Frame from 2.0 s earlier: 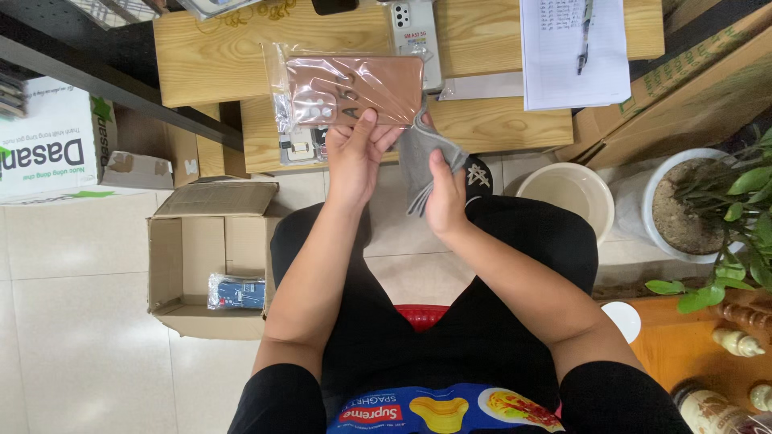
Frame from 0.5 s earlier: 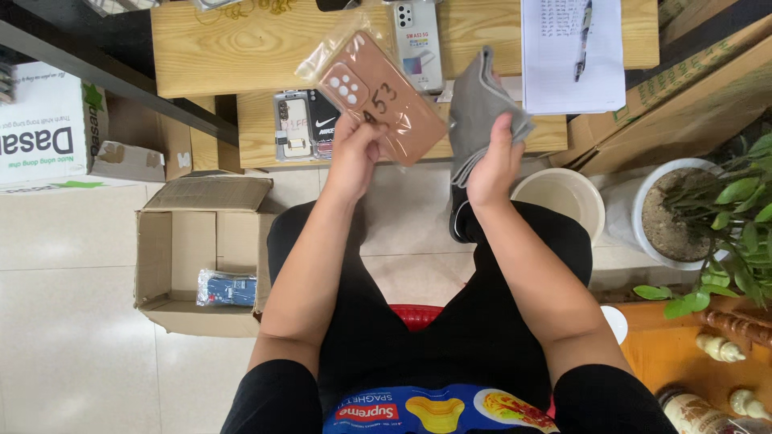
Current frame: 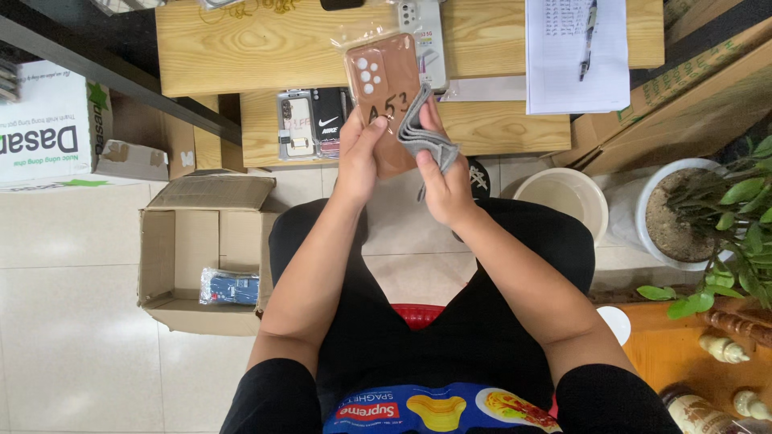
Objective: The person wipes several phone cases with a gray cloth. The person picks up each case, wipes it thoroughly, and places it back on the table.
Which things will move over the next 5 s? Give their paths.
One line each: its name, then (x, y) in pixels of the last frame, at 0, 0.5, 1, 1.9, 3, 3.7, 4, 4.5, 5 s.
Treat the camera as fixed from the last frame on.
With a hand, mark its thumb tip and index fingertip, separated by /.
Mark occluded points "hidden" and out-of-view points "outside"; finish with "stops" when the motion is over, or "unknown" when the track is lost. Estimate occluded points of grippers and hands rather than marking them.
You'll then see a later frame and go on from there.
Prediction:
brown phone case in clear plastic bag marked A53: (386, 104) (425, 131) (419, 122) (356, 93) (352, 94) (411, 107) (429, 157) (421, 138) (396, 122)
gray cloth: (425, 135) (469, 117) (456, 122) (431, 146) (419, 157) (415, 138) (447, 111) (483, 107) (411, 161)
left hand: (383, 121)/(393, 102) (416, 146)/(426, 123) (410, 140)/(415, 106) (352, 110)/(345, 81) (349, 109)/(337, 76) (381, 115)/(406, 98) (426, 147)/(449, 125) (424, 148)/(425, 94) (389, 121)/(384, 86)
right hand: (427, 155)/(428, 112) (468, 118)/(472, 78) (472, 131)/(465, 106) (442, 135)/(434, 132) (418, 139)/(407, 154) (386, 184)/(381, 134) (430, 141)/(438, 93) (508, 109)/(504, 106) (404, 193)/(401, 146)

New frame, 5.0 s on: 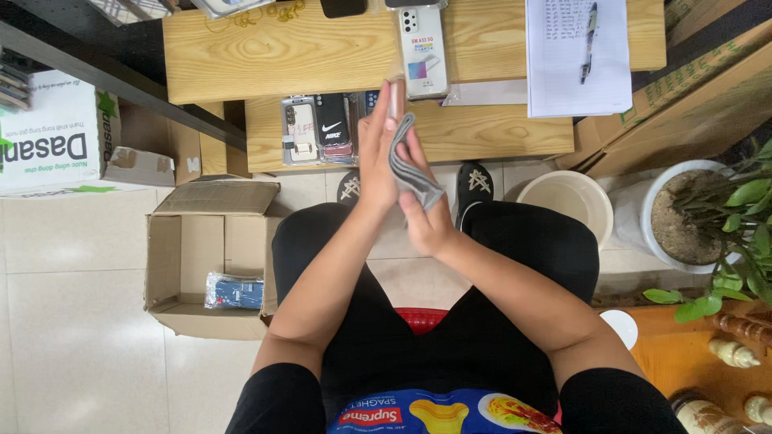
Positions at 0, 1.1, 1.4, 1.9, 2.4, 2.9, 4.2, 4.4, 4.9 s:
brown phone case in clear plastic bag marked A53: (397, 127) (419, 165) (437, 178) (409, 182) (410, 188) (410, 177) (407, 183) (404, 171) (414, 189)
gray cloth: (411, 165) (428, 137) (461, 125) (412, 143) (423, 146) (475, 125) (462, 138) (474, 130) (428, 137)
left hand: (390, 126)/(385, 91) (407, 139)/(403, 100) (446, 171)/(440, 123) (419, 166)/(433, 159) (422, 177)/(434, 170) (424, 170)/(432, 122) (408, 175)/(411, 116) (411, 159)/(408, 106) (428, 180)/(436, 138)
right hand: (405, 197)/(402, 150) (426, 168)/(420, 117) (476, 146)/(463, 98) (414, 184)/(392, 142) (416, 171)/(400, 139) (480, 111)/(459, 114) (461, 124)/(447, 147) (479, 124)/(461, 133) (425, 153)/(418, 118)

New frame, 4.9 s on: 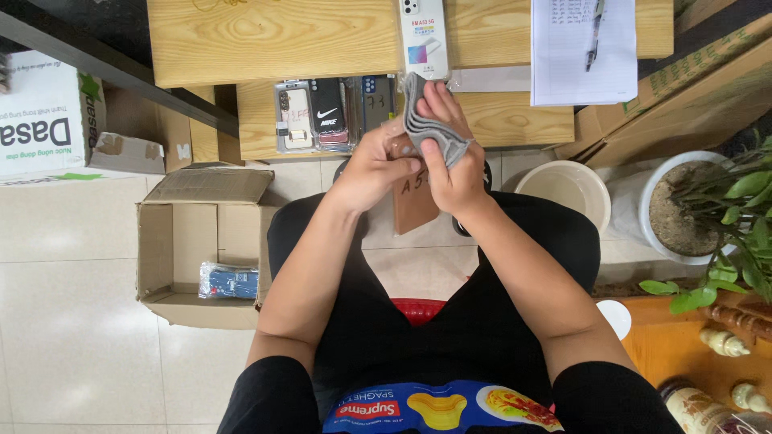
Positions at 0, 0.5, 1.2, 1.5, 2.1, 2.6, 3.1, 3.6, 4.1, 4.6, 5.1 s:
brown phone case in clear plastic bag marked A53: (414, 178) (417, 180) (408, 175) (397, 133) (364, 96) (330, 78) (369, 65) (372, 74) (373, 76) (416, 111) (365, 85)
gray cloth: (429, 124) (460, 118) (425, 123) (404, 136) (387, 157) (417, 158) (439, 142) (439, 138) (476, 115) (463, 118) (435, 138)
left hand: (427, 170)/(436, 126) (425, 169)/(434, 114) (381, 121)/(396, 127) (355, 89)/(398, 83) (327, 89)/(343, 71) (281, 77)/(304, 46) (388, 108)/(383, 111) (392, 116)/(386, 121) (376, 112)/(382, 108) (420, 143)/(421, 140) (366, 108)/(363, 92)
right hand: (426, 141)/(419, 105) (467, 104)/(447, 124) (396, 169)/(391, 122) (375, 186)/(365, 147) (369, 208)/(352, 180) (455, 134)/(430, 138) (450, 129)/(429, 120) (443, 143)/(445, 107) (496, 123)/(490, 121) (470, 104)/(444, 114) (434, 121)/(423, 138)

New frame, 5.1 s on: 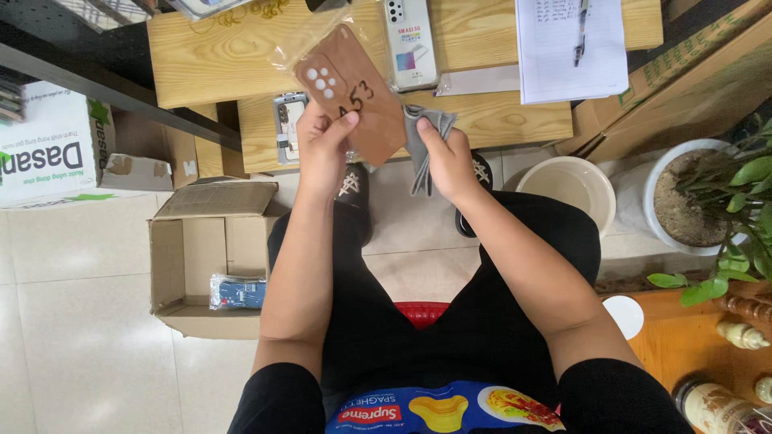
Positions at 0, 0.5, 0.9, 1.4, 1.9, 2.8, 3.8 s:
brown phone case in clear plastic bag marked A53: (352, 94) (367, 98) (399, 101) (387, 123) (401, 138) (369, 94) (442, 146)
gray cloth: (426, 141) (385, 167) (397, 148) (420, 145) (430, 128) (382, 169) (483, 88)
left hand: (355, 116)/(351, 100) (320, 98)/(378, 76) (387, 118)/(398, 82) (383, 106)/(371, 85) (409, 131)/(376, 91) (354, 101)/(363, 72) (427, 181)/(438, 127)
right hand: (423, 124)/(414, 142) (363, 212)/(349, 176) (393, 181)/(383, 140) (425, 178)/(408, 135) (430, 157)/(419, 117) (367, 213)/(349, 178) (507, 81)/(491, 54)

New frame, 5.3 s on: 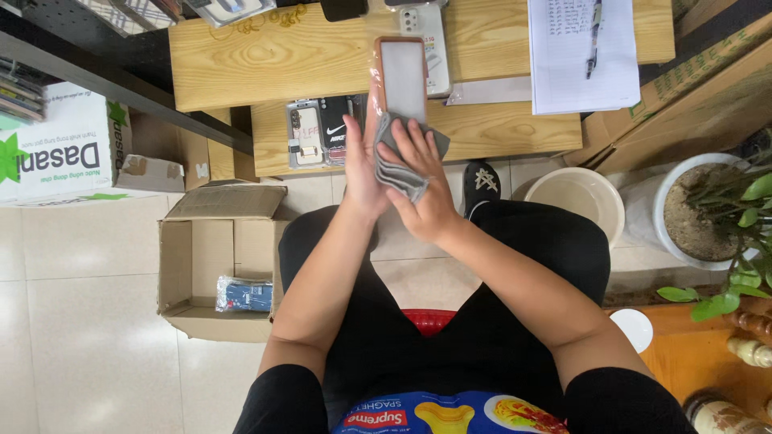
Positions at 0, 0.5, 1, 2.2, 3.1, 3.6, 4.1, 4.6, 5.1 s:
brown phone case in clear plastic bag marked A53: (399, 102) (456, 158) (437, 162) (424, 169) (420, 188) (414, 178) (416, 180) (425, 182) (421, 194)
gray cloth: (407, 157) (476, 103) (497, 102) (463, 126) (421, 141) (461, 133) (430, 138) (463, 123) (429, 141)
left hand: (347, 121)/(378, 81) (467, 188)/(457, 133) (440, 176)/(437, 126) (425, 169)/(436, 120) (420, 180)/(432, 155) (412, 176)/(408, 110) (416, 174)/(418, 110) (420, 180)/(427, 116) (424, 178)/(432, 143)
right hand: (390, 189)/(382, 151) (475, 127)/(470, 82) (511, 95)/(498, 77) (470, 115)/(451, 104) (412, 181)/(392, 150) (472, 141)/(454, 130) (429, 163)/(424, 124) (475, 123)/(469, 118) (420, 171)/(403, 149)

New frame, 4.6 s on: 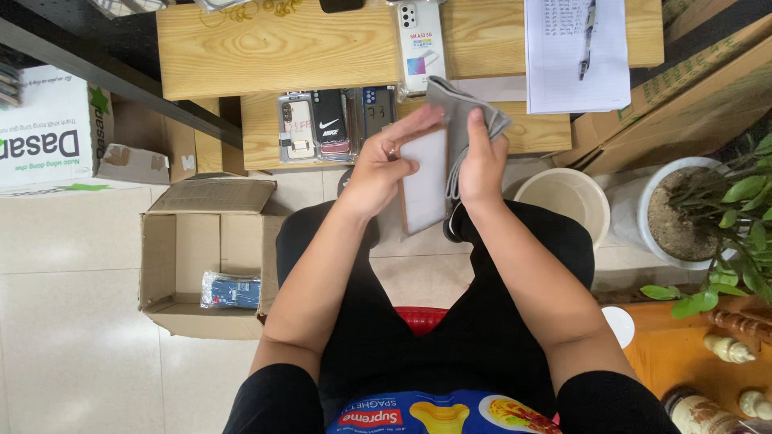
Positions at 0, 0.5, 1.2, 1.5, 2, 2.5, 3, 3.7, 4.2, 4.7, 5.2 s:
brown phone case in clear plastic bag marked A53: (423, 178) (419, 190) (400, 175) (385, 146) (373, 129) (419, 154) (385, 108) (439, 179) (385, 90) (379, 90) (352, 82)
gray cloth: (462, 121) (431, 137) (459, 139) (458, 133) (417, 152) (456, 113) (394, 155) (465, 105) (467, 125) (448, 129) (448, 139)
left hand: (419, 176)/(428, 112) (422, 174)/(431, 139) (398, 154)/(397, 94) (357, 103)/(365, 82) (331, 90)/(381, 82) (417, 130)/(414, 94) (355, 111)/(395, 105) (462, 172)/(473, 136) (372, 104)/(363, 75) (404, 117)/(405, 107) (375, 104)/(376, 96)
right hand: (475, 120)/(468, 116) (421, 167)/(404, 144) (458, 141)/(435, 126) (486, 123)/(478, 133) (409, 179)/(408, 140) (456, 121)/(454, 94) (364, 205)/(360, 159) (465, 117)/(456, 80) (491, 119)/(481, 108) (451, 146)/(458, 104) (479, 124)/(469, 120)

